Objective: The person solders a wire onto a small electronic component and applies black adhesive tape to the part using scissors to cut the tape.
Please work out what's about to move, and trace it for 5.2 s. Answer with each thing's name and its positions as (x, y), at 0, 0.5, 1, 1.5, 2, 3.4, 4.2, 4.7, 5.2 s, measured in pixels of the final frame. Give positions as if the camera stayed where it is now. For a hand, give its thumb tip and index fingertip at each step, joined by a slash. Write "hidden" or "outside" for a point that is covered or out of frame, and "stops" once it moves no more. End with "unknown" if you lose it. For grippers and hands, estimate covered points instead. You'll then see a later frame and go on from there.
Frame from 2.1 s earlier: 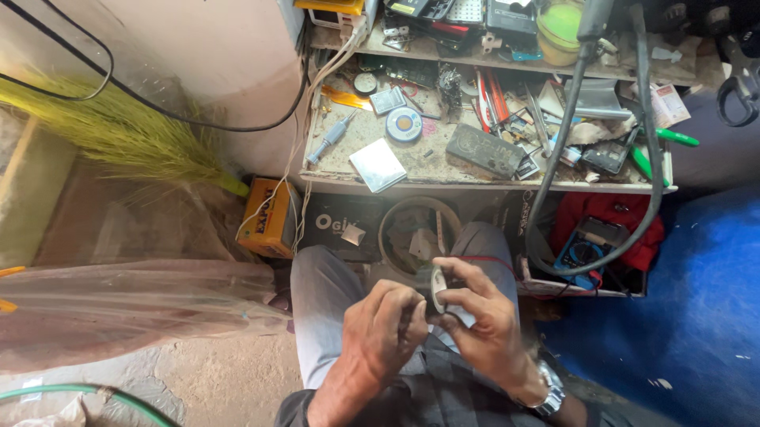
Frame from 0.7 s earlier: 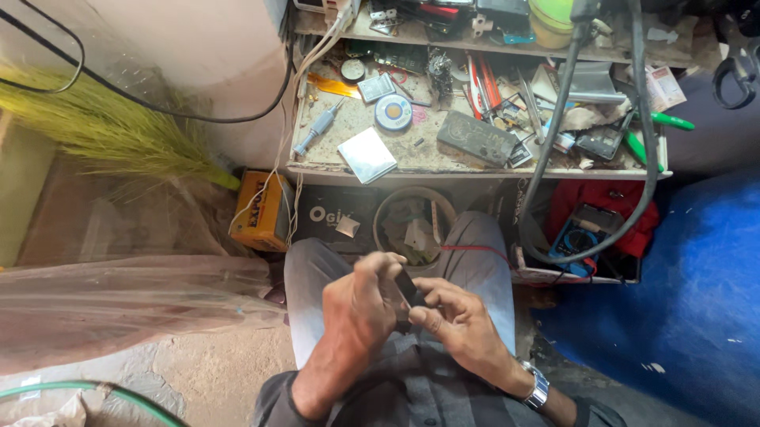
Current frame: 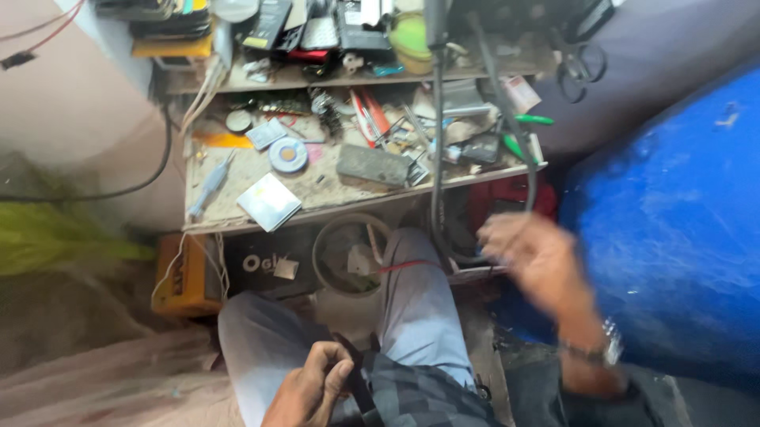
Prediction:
roll of black tape: (368, 415) (374, 420) (371, 406) (369, 411) (368, 416) (387, 345) (372, 153) stops
strip of black tape: hidden hidden hidden hidden hidden hidden (377, 205) (352, 264) (373, 232)
black-handled scissors: (572, 62) (577, 80) (518, 251) (473, 361) (447, 372) (483, 140) (472, 136) stops
left hand: (346, 363)/(343, 361) (355, 355)/(350, 360) (355, 347)/(352, 349) (356, 352)/(359, 351) (353, 356)/(358, 350) (388, 334)/(370, 270) (376, 228)/(365, 195) (333, 270)/(335, 243) (284, 247)/(285, 212)
right hand: (492, 250)/(490, 236) (614, 85)/(613, 92) (567, 299)/(555, 304) (538, 385)/(480, 344) (505, 397)/(446, 357) (480, 160)/(499, 147) (429, 190)/(428, 175) (370, 264)/(367, 268) (385, 254)/(375, 237)

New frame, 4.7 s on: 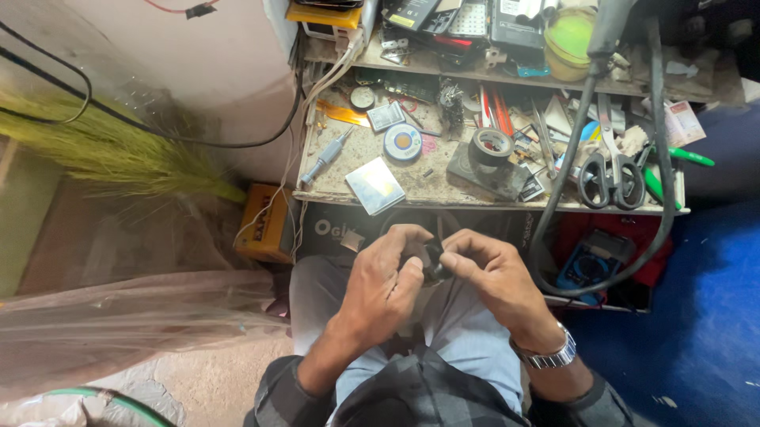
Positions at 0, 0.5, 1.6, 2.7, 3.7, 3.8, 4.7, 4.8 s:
strip of black tape: (432, 259) (461, 231) (450, 275) (466, 330) (443, 392) (444, 396) stops
flat silver phone battery: (375, 186) (375, 186) (419, 337) (427, 419) (426, 426) stops
left hand: (416, 262)/(423, 234) (366, 221)/(377, 188) (406, 323)/(410, 315) (420, 400)/(424, 394) stops
right hand: (448, 263)/(443, 265) (469, 258)/(460, 236) (443, 333)/(457, 277) (462, 408)/(464, 340) (453, 419)/(454, 406) (452, 422)/(455, 404) (451, 416)/(455, 398) (450, 416)/(455, 398)

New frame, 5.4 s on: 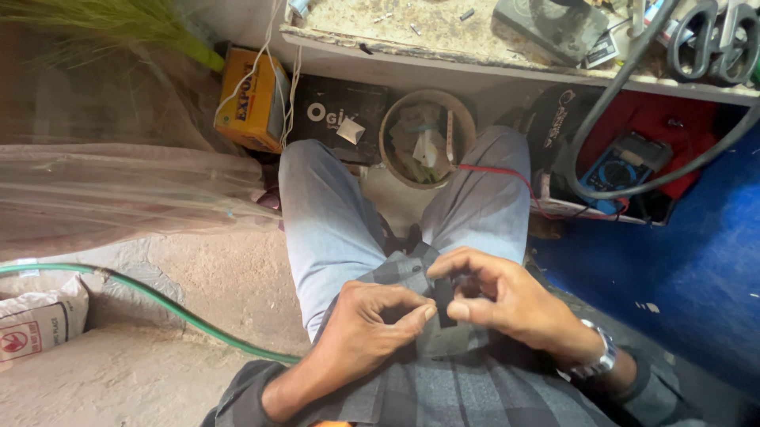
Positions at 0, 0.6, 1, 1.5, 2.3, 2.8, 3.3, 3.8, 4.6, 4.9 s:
strip of black tape: (444, 301) (448, 318) (448, 324) (447, 326) (445, 328) hidden hidden hidden (490, 246) (512, 219)
flat silver phone battery: (446, 332) (447, 331) (446, 333) (443, 331) (446, 327) (439, 321) (442, 317) (451, 319) (486, 249) (508, 221)
left hand: (427, 312)/(430, 308) (430, 323)/(433, 316) (430, 324)/(432, 315) (429, 333)/(430, 322) (428, 332)/(426, 320) (440, 332)/(436, 318) (432, 326)/(431, 307) (435, 327)/(432, 323) (466, 246)/(467, 229) (490, 225)/(489, 209)
right hand: (453, 312)/(439, 281) (447, 303)/(463, 316) (464, 289)/(463, 288) (452, 338)/(455, 323) (444, 349)/(447, 337) (445, 343)/(445, 330) (451, 342)/(463, 337) (448, 336)/(451, 329) (494, 260)/(484, 258) (520, 236)/(508, 228)

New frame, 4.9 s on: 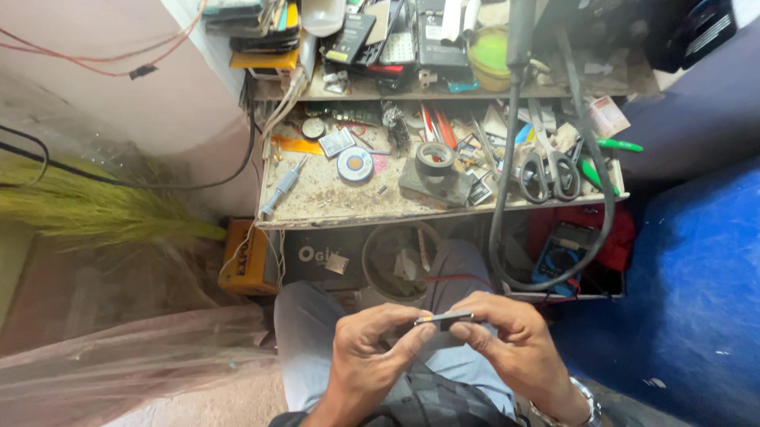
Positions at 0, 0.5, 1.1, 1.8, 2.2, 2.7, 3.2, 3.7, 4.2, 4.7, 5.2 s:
strip of black tape: (446, 321) (440, 295) (443, 301) hidden hidden hidden hidden hidden hidden hidden hidden
flat silver phone battery: (443, 324) (437, 294) (439, 300) (453, 309) (457, 311) (454, 310) (459, 310) (530, 288) (495, 272) (360, 269) (349, 238)
metal tweezers: (484, 145) (484, 145) (484, 145) (484, 145) (484, 145) (484, 145) (484, 145) (484, 145) (484, 145) (485, 155) (515, 155)
left hand: (428, 331)/(425, 317) (421, 303)/(420, 292) (425, 312)/(425, 301) (444, 318)/(443, 302) (454, 322)/(450, 304) (452, 323)/(448, 303) (439, 327)/(433, 303) (430, 81)/(436, 55) (481, 280)/(483, 252) (346, 277)/(350, 261) (344, 249)/(346, 233)
right hand: (455, 335)/(448, 329) (451, 305)/(442, 301) (453, 303)/(446, 306) (449, 322)/(446, 310) (447, 327)/(443, 316) (447, 329)/(440, 318) (457, 318)/(452, 313) (548, 292)/(533, 279) (496, 283)/(490, 277) (482, 173)/(497, 171) (531, 170)/(534, 159)

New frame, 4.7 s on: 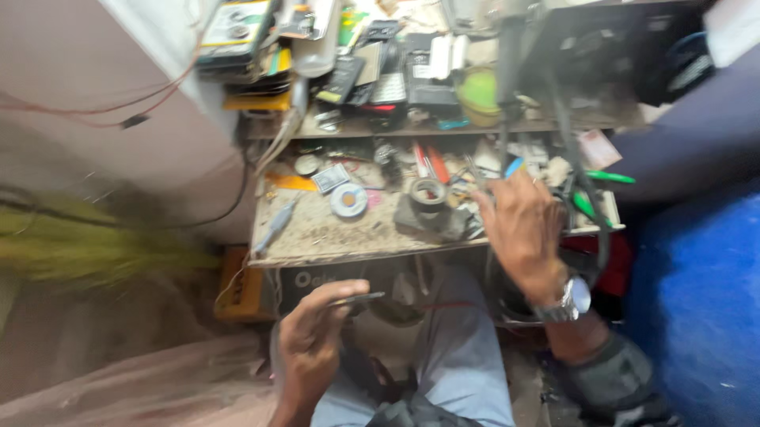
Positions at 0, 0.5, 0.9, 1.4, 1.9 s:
flat silver phone battery: (359, 299) (347, 266) (353, 267) (356, 274) (358, 275)
metal tweezers: (480, 181) (496, 188) (405, 246) (378, 246) (383, 247)
left hand: (344, 307)/(349, 292) (342, 277)/(344, 262) (347, 275)/(348, 262) (350, 279)/(350, 265) (349, 283)/(352, 268)
right hand: (477, 197)/(492, 195) (525, 199)/(527, 188) (434, 232)/(426, 229) (383, 268)/(389, 248) (382, 270)/(386, 256)

